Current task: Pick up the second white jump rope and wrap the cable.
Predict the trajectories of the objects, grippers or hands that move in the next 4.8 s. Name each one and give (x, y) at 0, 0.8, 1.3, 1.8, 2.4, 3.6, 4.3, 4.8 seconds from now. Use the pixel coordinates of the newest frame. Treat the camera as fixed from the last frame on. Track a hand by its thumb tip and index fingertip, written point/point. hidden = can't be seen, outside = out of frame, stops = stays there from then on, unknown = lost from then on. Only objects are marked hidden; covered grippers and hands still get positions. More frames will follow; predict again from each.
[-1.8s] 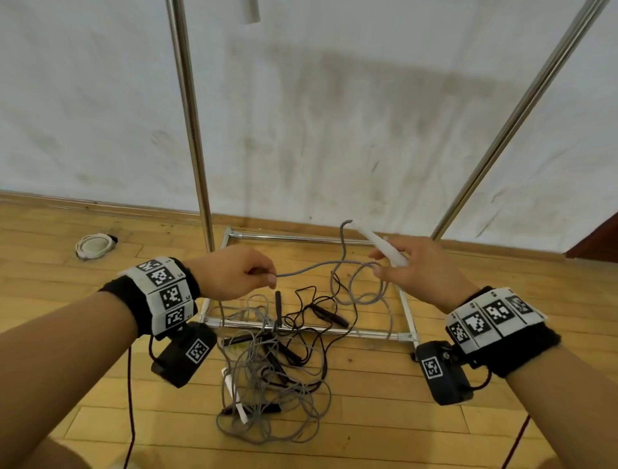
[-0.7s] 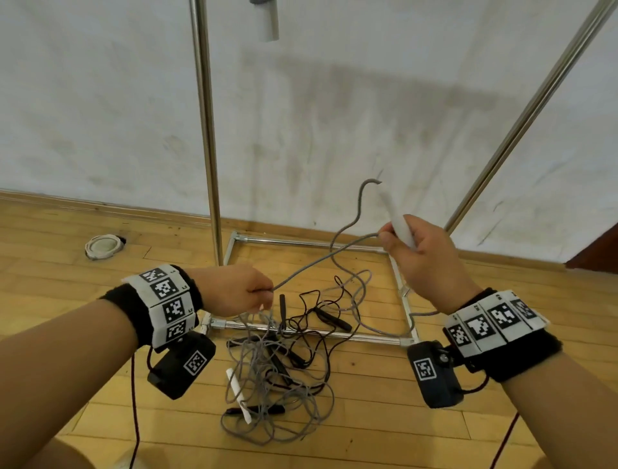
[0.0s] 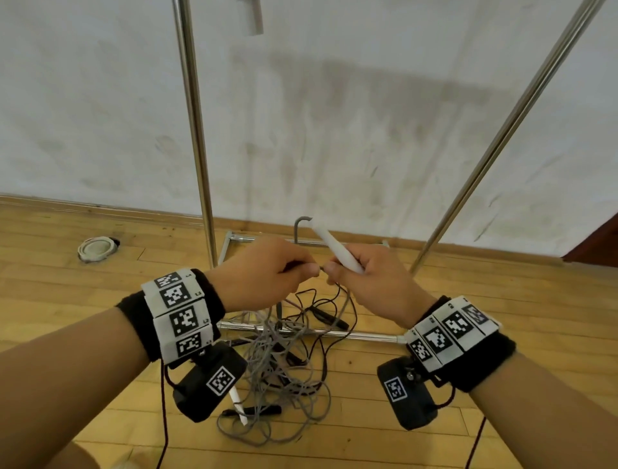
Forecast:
white-handled jump rope with grey cable: (337, 247) (387, 225) (330, 262) (379, 225) (325, 258) (355, 244) (401, 198) (360, 198)
left hand: (318, 265)/(316, 279) (286, 283)/(285, 297) (314, 281)/(305, 293) (255, 295)/(253, 295) (306, 274)/(302, 281) (299, 262)/(293, 282) (263, 283)/(260, 300) (290, 255)/(291, 275)
right hand: (325, 263)/(328, 274) (374, 238)/(380, 245) (320, 276)/(331, 287) (365, 238)/(368, 250) (317, 273)/(313, 272) (343, 260)/(338, 253) (380, 211)/(379, 222) (333, 227)/(344, 211)

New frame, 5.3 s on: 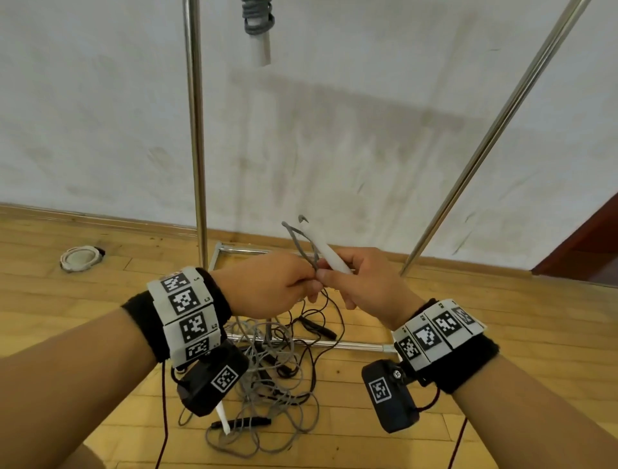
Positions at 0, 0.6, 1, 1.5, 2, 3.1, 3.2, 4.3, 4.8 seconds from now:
white-handled jump rope with grey cable: (324, 249) (397, 198) (377, 214) (351, 222) (403, 197) (387, 195) (391, 194) (343, 263) (293, 276)
left hand: (321, 280)/(313, 300) (274, 281)/(266, 298) (296, 260)/(295, 273) (301, 253)/(295, 268) (259, 274)/(255, 294) (261, 270)/(256, 286) (259, 271)/(254, 282) (290, 258)/(280, 255) (298, 256)/(293, 246)
right hand: (317, 270)/(315, 268) (379, 212)/(380, 219) (354, 240)/(361, 229) (336, 236)/(341, 246) (386, 209)/(386, 214) (371, 204)/(374, 218) (374, 201)/(376, 214) (331, 246)/(327, 244) (282, 276)/(286, 256)

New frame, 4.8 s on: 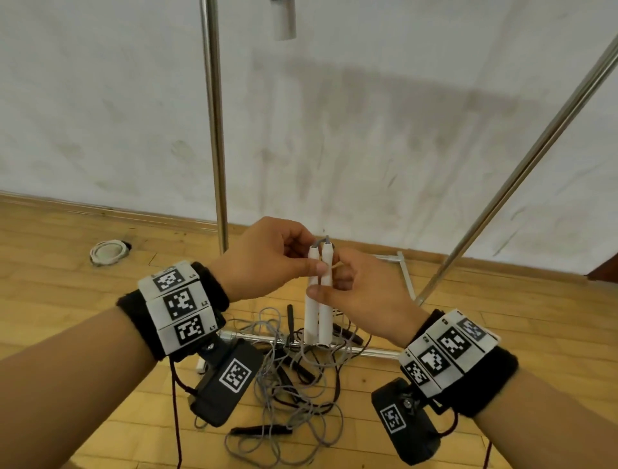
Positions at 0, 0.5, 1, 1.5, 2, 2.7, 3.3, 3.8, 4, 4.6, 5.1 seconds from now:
white-handled jump rope with grey cable: (320, 289) (315, 288) (346, 236) (331, 227) (303, 211) (289, 206) (329, 219) (319, 222) (311, 224) (331, 255) (337, 356)
left hand: (326, 266)/(320, 253) (324, 257)/(318, 245) (344, 272)/(345, 267) (317, 255)/(312, 265) (292, 237)/(287, 248) (281, 224)/(278, 234) (317, 255)/(326, 256) (318, 242)/(313, 268) (311, 240)/(306, 263) (326, 274)/(317, 295) (324, 368)/(294, 368)
right hand: (306, 288)/(311, 265) (299, 287)/(303, 278) (339, 234)/(343, 227) (371, 228)/(387, 216) (361, 229)/(358, 239) (357, 257)/(345, 246) (322, 260)/(327, 261) (311, 281)/(311, 276) (316, 289)/(312, 279) (336, 302)/(333, 313) (325, 324)/(342, 340)

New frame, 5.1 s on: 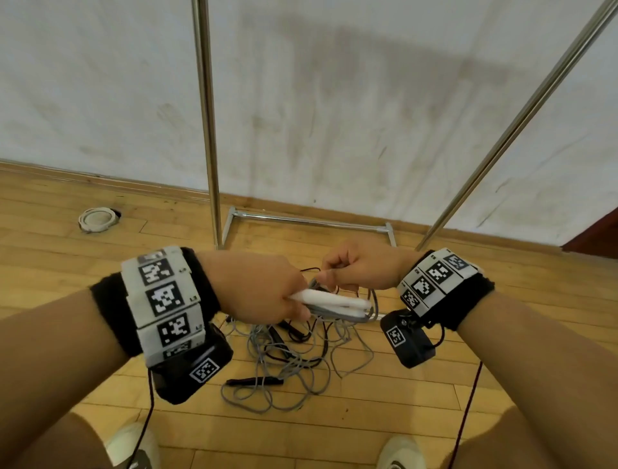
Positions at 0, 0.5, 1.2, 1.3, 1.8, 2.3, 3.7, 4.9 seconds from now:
white-handled jump rope with grey cable: (324, 302) (297, 246) (306, 219) (307, 218) (322, 236) (335, 302) (329, 219) (316, 284)
left hand: (313, 311)/(285, 312) (302, 256)/(292, 264) (302, 236)/(290, 251) (305, 232)/(294, 247) (312, 255)/(300, 265) (315, 312)/(297, 317) (322, 240)/(316, 250) (306, 291)/(286, 298)
right hand: (314, 275)/(330, 290) (305, 237)/(305, 256) (311, 244)/(301, 240) (316, 246)/(303, 240) (317, 279)/(311, 291) (330, 296)/(327, 297) (333, 248)/(334, 260) (313, 265)/(331, 269)

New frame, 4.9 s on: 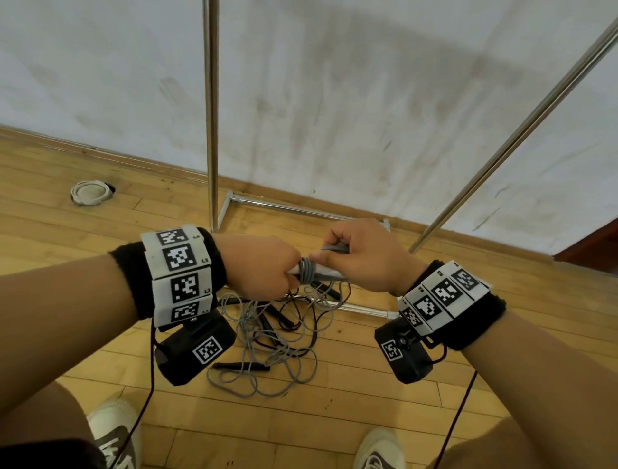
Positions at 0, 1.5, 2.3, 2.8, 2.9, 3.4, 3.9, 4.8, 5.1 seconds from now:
white-handled jump rope with grey cable: (312, 272) (331, 282) (305, 258) (310, 221) (310, 221) (317, 205) (293, 178) (298, 192) (302, 199)
left hand: (300, 279)/(280, 284) (311, 293)/(299, 297) (293, 267)/(280, 271) (302, 234)/(291, 241) (303, 234)/(292, 240) (307, 221)/(297, 227) (285, 191)/(274, 203) (290, 207)/(281, 215) (293, 213)/(285, 215)
right hand: (310, 253)/(327, 259) (344, 290)/(345, 292) (327, 279)/(320, 264) (326, 225)/(321, 231) (336, 212)/(324, 232) (330, 212)/(330, 222) (324, 231)/(323, 215) (343, 219)/(319, 209) (330, 210)/(323, 230)

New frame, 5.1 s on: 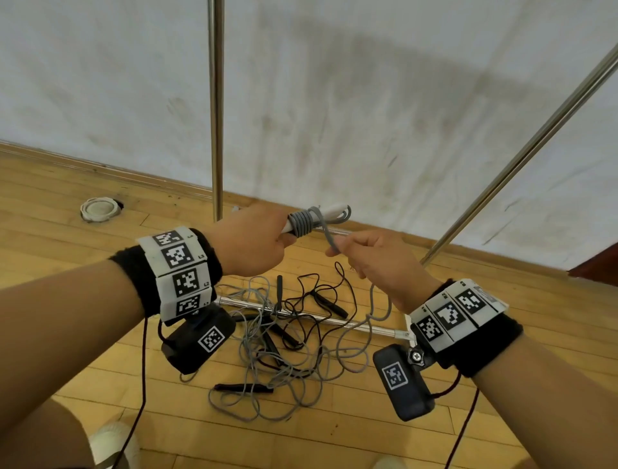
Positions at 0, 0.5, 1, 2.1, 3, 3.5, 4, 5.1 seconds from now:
white-handled jump rope with grey cable: (304, 221) (318, 209) (324, 232) (313, 253) (314, 247) (319, 241) (325, 275) (318, 235)
left hand: (295, 235)/(287, 237) (308, 226)/(300, 235) (310, 248)/(309, 258) (301, 265)/(287, 268) (300, 258)/(288, 260) (302, 256)/(292, 266) (302, 289)/(288, 295) (302, 248)/(289, 257)
right hand: (333, 232)/(325, 254) (340, 243)/(325, 250) (339, 260)/(325, 274) (336, 262)/(346, 261) (335, 252)/(326, 261) (338, 266)/(323, 273) (332, 291)/(345, 304) (351, 269)/(339, 260)

